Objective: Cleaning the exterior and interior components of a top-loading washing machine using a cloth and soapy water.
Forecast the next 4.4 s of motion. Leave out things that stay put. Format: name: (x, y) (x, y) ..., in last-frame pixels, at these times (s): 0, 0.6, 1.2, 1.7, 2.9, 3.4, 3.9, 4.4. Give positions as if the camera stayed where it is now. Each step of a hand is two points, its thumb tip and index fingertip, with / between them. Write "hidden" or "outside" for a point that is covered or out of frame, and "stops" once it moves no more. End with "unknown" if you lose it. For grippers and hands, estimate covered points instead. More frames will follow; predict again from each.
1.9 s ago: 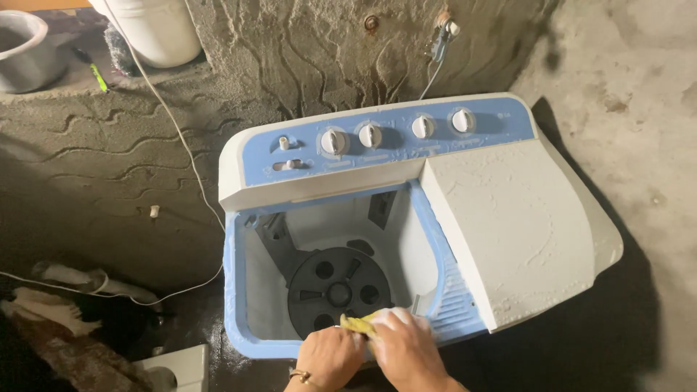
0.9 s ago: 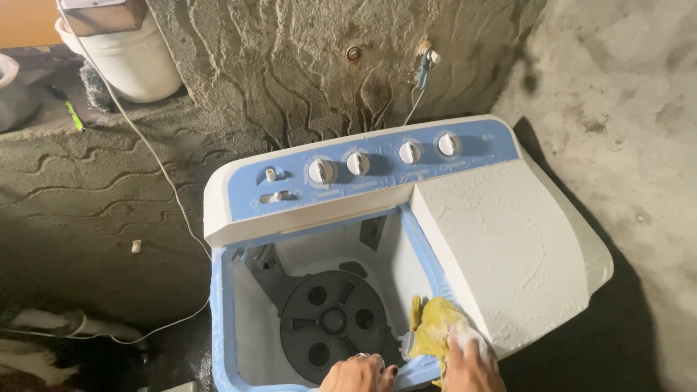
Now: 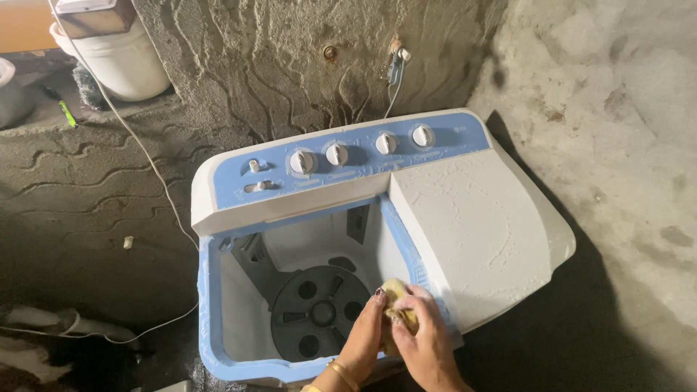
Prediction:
yellow soapy cloth: (396, 305) (410, 282) (380, 334) (395, 335) (249, 352) (280, 364) (219, 332) (227, 331)
left hand: (381, 297)/(400, 299) (372, 333)/(373, 323) (323, 338)/(321, 332) (261, 352)/(256, 339) (214, 364)/(240, 336) (194, 364)/(229, 332) (162, 379)/(192, 354) (179, 379)/(206, 356)
right hand: (398, 321)/(400, 302) (406, 298)/(402, 279) (376, 359)/(372, 346) (423, 361)/(401, 332) (236, 384)/(243, 360) (286, 387)/(273, 354) (205, 357)/(221, 324) (213, 344)/(236, 329)

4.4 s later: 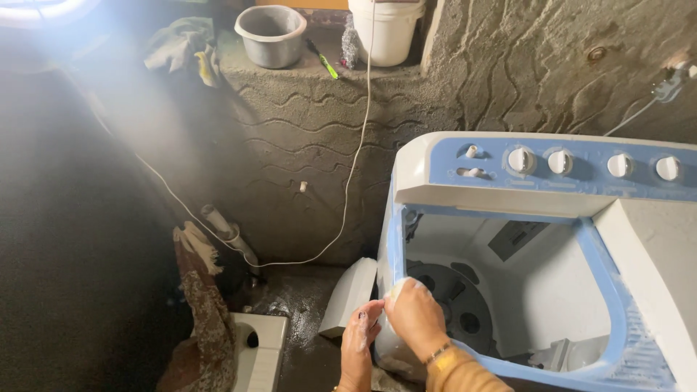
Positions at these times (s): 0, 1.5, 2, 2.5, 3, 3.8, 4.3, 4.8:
yellow soapy cloth: (399, 290) (400, 288) (440, 340) (446, 338) (462, 346) (522, 348) (621, 360) (635, 349)
left hand: (359, 313)/(375, 303) (363, 318)/(377, 315) (372, 311)/(384, 302) (391, 322)/(381, 300) (414, 330)/(402, 301) (490, 339)/(483, 332) (499, 335)/(485, 330) (604, 327)/(632, 330)
right hand: (386, 296)/(406, 292) (384, 304)/(403, 290) (427, 361)/(438, 333) (432, 359)/(446, 333) (445, 353)/(462, 336) (505, 365)/(514, 339) (620, 369)/(630, 346) outside/(669, 351)

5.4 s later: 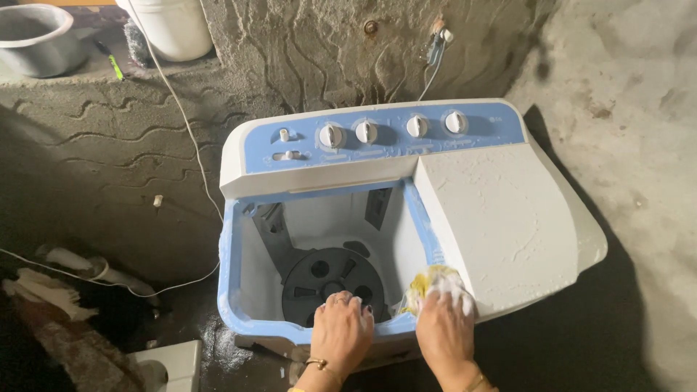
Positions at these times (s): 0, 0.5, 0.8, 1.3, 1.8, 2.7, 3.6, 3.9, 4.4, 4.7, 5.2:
yellow soapy cloth: (435, 286) (423, 261) (425, 275) (421, 263) (411, 249) (296, 325) (374, 320) (322, 327) (378, 320) (293, 324) (242, 265)
left hand: (366, 309)/(357, 306) (358, 305)/(348, 306) (357, 305)/(348, 304) (360, 304)/(350, 305) (362, 305)/(353, 302) (265, 310)/(264, 317) (256, 312)/(256, 313) (258, 311)/(257, 313) (256, 313)/(256, 314) (256, 312)/(260, 311) (212, 283)/(229, 267)
right hand: (423, 299)/(436, 290) (416, 273)/(423, 268) (425, 286)/(432, 275) (420, 277)/(426, 268) (414, 245)/(418, 235) (293, 350)/(298, 318) (374, 347)/(371, 304) (318, 351)/(325, 316) (380, 344)/(376, 312) (292, 344)/(302, 321) (231, 284)/(238, 274)

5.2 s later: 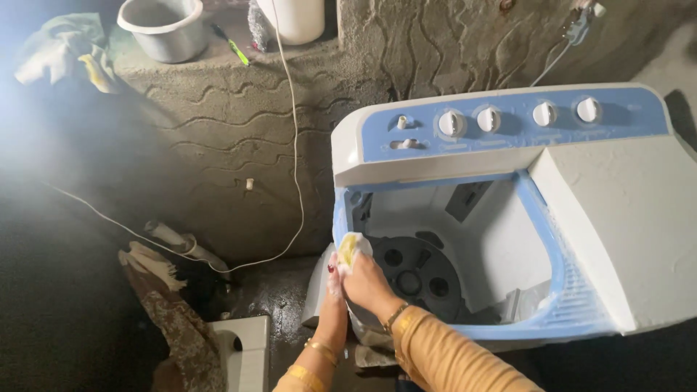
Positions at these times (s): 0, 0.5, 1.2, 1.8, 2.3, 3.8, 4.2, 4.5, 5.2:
yellow soapy cloth: (351, 250) (462, 170) (478, 173) (398, 173) (390, 161) (556, 327) (566, 341) (615, 340) (596, 298)
white spin tub lid: (626, 229) (626, 229) (626, 229) (626, 229) (626, 229) (626, 229) (626, 229) (654, 219) outside
left hand: (331, 268)/(339, 252) (355, 239)/(328, 214) (341, 233)/(329, 197) (340, 233)/(330, 197) (343, 234)/(331, 197) (528, 299)/(538, 280) (547, 302)/(555, 287) (607, 289)/(624, 246) (651, 119)/(640, 70)
right hand: (342, 269)/(345, 260) (448, 185)/(461, 176) (470, 181)/(471, 174) (400, 181)/(397, 175) (381, 165)/(381, 158) (587, 333)/(574, 314) (596, 343)/(581, 323) (640, 350)/(649, 307) (613, 298)/(624, 280)

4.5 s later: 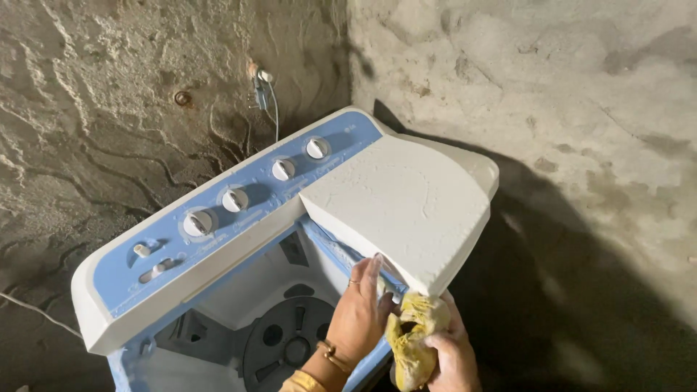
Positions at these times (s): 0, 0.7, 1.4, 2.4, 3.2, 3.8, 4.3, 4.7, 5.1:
yellow soapy cloth: (415, 338) (400, 298) (430, 198) (384, 206) (418, 172) (411, 195) (373, 226) (396, 151) (379, 165)
white spin tub lid: (401, 207) (372, 93) (380, 75) stops
left hand: (386, 298)/(374, 257) (329, 152)/(294, 123) (380, 288)/(367, 257) (390, 258)/(370, 237) (408, 244)/(378, 234) (408, 241)/(378, 235) (403, 240)/(366, 236) stops
right hand: (428, 337)/(425, 286) (408, 291)/(411, 267) (420, 211)/(426, 214) (389, 221)/(381, 212) (418, 185)/(412, 177) (419, 200)/(412, 198) (386, 230)/(370, 229) (377, 161)/(390, 150) (366, 184)/(377, 178)

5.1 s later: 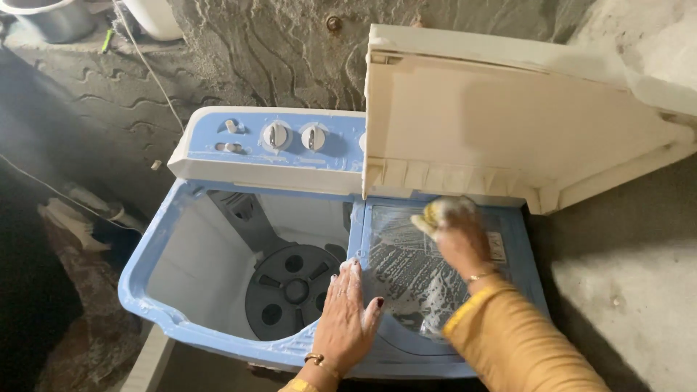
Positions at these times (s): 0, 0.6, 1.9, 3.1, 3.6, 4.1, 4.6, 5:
yellow soapy cloth: (444, 213) (431, 223) (401, 344) (347, 271) (182, 318) (210, 318) (230, 324) (157, 283)
left hand: (376, 302)/(352, 265) (377, 304)/(354, 265) (272, 333)/(268, 320) (215, 325)/(215, 313) (159, 320)/(169, 286) (120, 331)/(145, 297) (129, 324)/(142, 298) (141, 315)/(158, 288)
right hand: (411, 219)/(433, 222) (404, 236)/(424, 235) (390, 369)/(393, 333) (343, 294)/(345, 286) (198, 338)/(189, 321) (217, 340)/(219, 321) (243, 345)/(237, 321) (155, 298)/(171, 291)

